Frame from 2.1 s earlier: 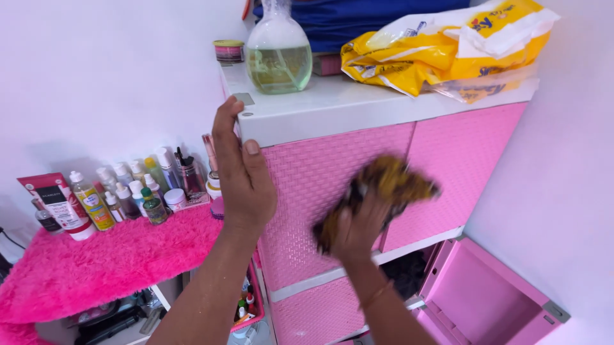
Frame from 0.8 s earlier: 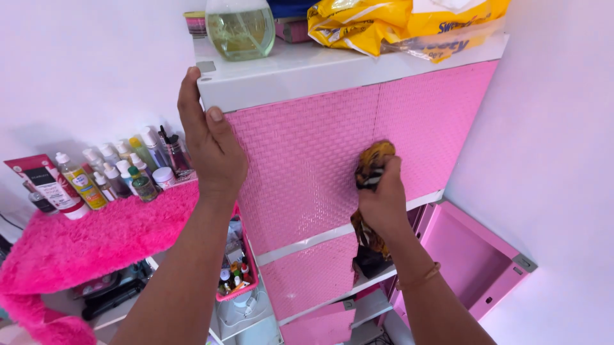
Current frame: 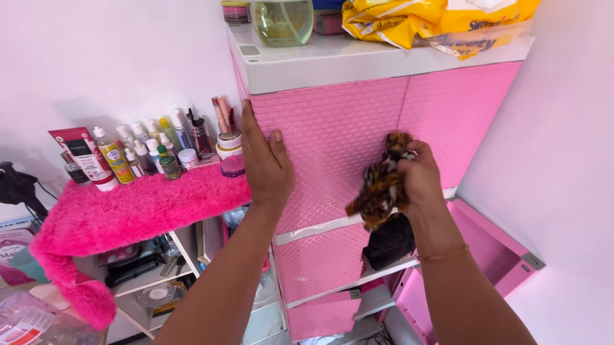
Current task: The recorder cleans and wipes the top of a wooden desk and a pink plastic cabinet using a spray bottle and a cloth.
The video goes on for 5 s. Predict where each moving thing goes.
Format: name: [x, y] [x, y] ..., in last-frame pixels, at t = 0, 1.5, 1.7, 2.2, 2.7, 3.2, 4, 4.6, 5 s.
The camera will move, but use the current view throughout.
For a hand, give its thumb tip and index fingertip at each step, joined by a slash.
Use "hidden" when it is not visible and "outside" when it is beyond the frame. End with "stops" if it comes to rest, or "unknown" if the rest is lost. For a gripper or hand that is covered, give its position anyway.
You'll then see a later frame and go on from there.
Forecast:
yellow and black patterned cloth: [384, 184] [395, 149] [375, 152] [348, 168] [304, 241] [296, 230] [400, 275] [447, 221] [468, 215]
pink plastic cabinet door: [331, 153] [331, 153] [331, 153] [331, 153] [331, 153] [331, 153] [331, 153] [330, 159] [328, 214]
left hand: [277, 128]/[245, 102] [274, 134]/[247, 105] [275, 138]/[249, 106] [271, 140]/[246, 106] [274, 145]/[249, 105] [276, 144]/[250, 104] [376, 195]/[391, 163] [382, 198]/[383, 170] [349, 318]/[358, 295]
right hand: [397, 168]/[403, 144] [405, 155]/[443, 107] [351, 165]/[387, 124] [326, 179]/[337, 148] [291, 264]/[283, 236] [284, 254]/[286, 224] [420, 264]/[401, 253] [496, 195]/[458, 184] [534, 206]/[484, 172]

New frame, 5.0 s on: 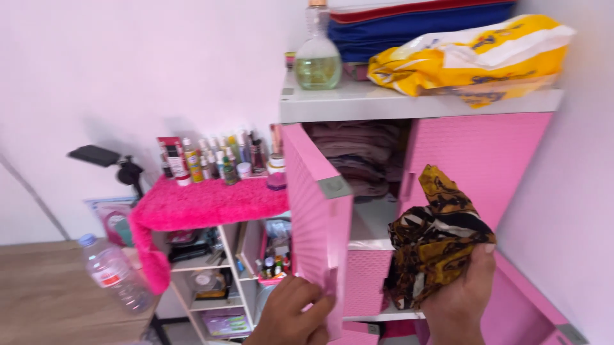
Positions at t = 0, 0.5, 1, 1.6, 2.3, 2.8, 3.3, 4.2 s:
yellow and black patterned cloth: [436, 241] [288, 237] [245, 185] [223, 223] [293, 175] [250, 148] [197, 172] [288, 238]
pink plastic cabinet door: [317, 220] [239, 214] [220, 220] [218, 195] [218, 221] [224, 217] [221, 225] [231, 210]
left hand: [325, 318]/[333, 296] [188, 231]/[173, 206] [189, 232]/[176, 205] [223, 258]/[205, 228] [223, 255]/[199, 221] [210, 241]/[190, 207] [198, 231]/[186, 208] [187, 220]/[182, 206]
right hand: [494, 241]/[459, 205] [306, 220]/[317, 186] [240, 183]/[255, 155] [209, 261]/[184, 235] [308, 133]/[318, 108] [251, 129]/[247, 124] [213, 168]/[202, 145] [286, 244]/[285, 238]

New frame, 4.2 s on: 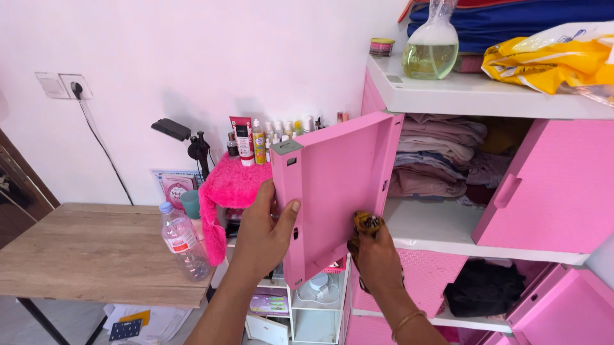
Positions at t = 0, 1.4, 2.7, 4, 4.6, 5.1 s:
yellow and black patterned cloth: [365, 230] [361, 245] [347, 246] [301, 283] [294, 264] [297, 271]
pink plastic cabinet door: [336, 196] [330, 187] [331, 183] stops
left hand: [295, 202]/[287, 186] [280, 190]/[275, 171] [277, 187]/[271, 166] [271, 183]/[270, 169] stops
right hand: [363, 235]/[361, 229] [354, 244]/[362, 227] [335, 263]/[333, 242] [303, 269]/[296, 254] [293, 273]/[298, 243] [296, 279]/[309, 241]

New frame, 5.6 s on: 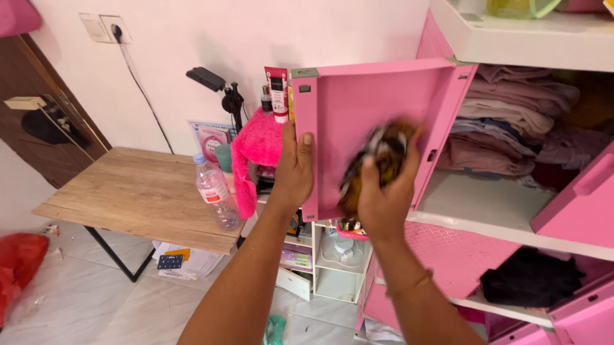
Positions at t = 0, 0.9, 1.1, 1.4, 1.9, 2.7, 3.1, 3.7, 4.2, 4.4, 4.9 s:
yellow and black patterned cloth: [379, 161] [348, 144] [347, 197] [366, 130] [372, 134] [374, 107] [380, 105] [337, 126] [363, 137] [321, 147] [333, 151]
pink plastic cabinet door: [374, 137] [378, 139] [375, 139] [374, 140] [376, 140] [378, 147] [377, 149] [377, 148] stops
right hand: [368, 160]/[396, 140] [338, 174]/[328, 150] [341, 220]/[334, 214] [363, 151]/[353, 129] [370, 156]/[363, 138] [344, 140]/[346, 105] [353, 130]/[360, 98] [345, 131]/[335, 102] [385, 102]/[376, 88] [335, 122]/[327, 106] [336, 117]/[325, 99]

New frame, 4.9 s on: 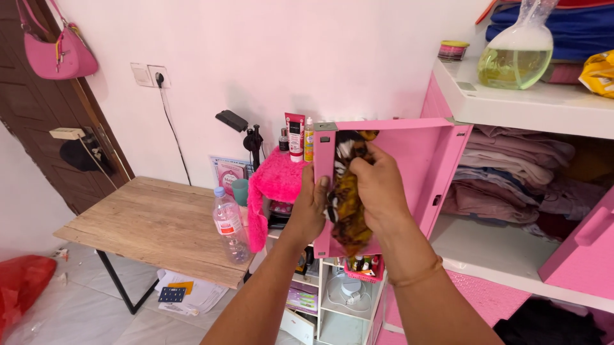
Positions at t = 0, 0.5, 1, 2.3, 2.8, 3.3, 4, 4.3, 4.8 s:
yellow and black patterned cloth: [347, 192] [329, 191] [346, 225] [416, 174] [461, 156] [440, 183] [421, 257] [403, 247] [341, 278]
pink plastic cabinet door: [386, 187] [385, 187] [380, 186] [373, 190] [374, 192] [370, 193] [375, 192] stops
right hand: [350, 162]/[342, 147] [333, 164]/[332, 144] [347, 246]/[340, 232] [391, 207]/[418, 165] [465, 173]/[472, 141] [430, 211]/[427, 185] [409, 267]/[412, 259] [393, 268]/[394, 248] [348, 253]/[347, 248]

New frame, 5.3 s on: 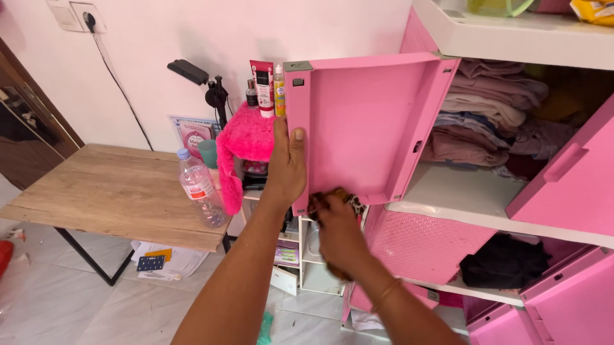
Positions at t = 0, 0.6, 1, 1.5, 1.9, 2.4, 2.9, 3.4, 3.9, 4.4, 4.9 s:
yellow and black patterned cloth: [336, 206] [334, 203] [335, 204] [347, 205] [356, 207] [365, 201] [369, 208] [363, 239] [390, 234] [400, 107] [386, 171]
right hand: [325, 225]/[315, 207] [321, 224]/[310, 203] [320, 218]/[310, 204] [336, 225]/[329, 202] [352, 207]/[347, 192] [354, 214]/[349, 201] [355, 224]/[353, 200] [364, 225]/[366, 221] [398, 225]/[404, 209] [392, 142]/[399, 109] [360, 198]/[382, 167]

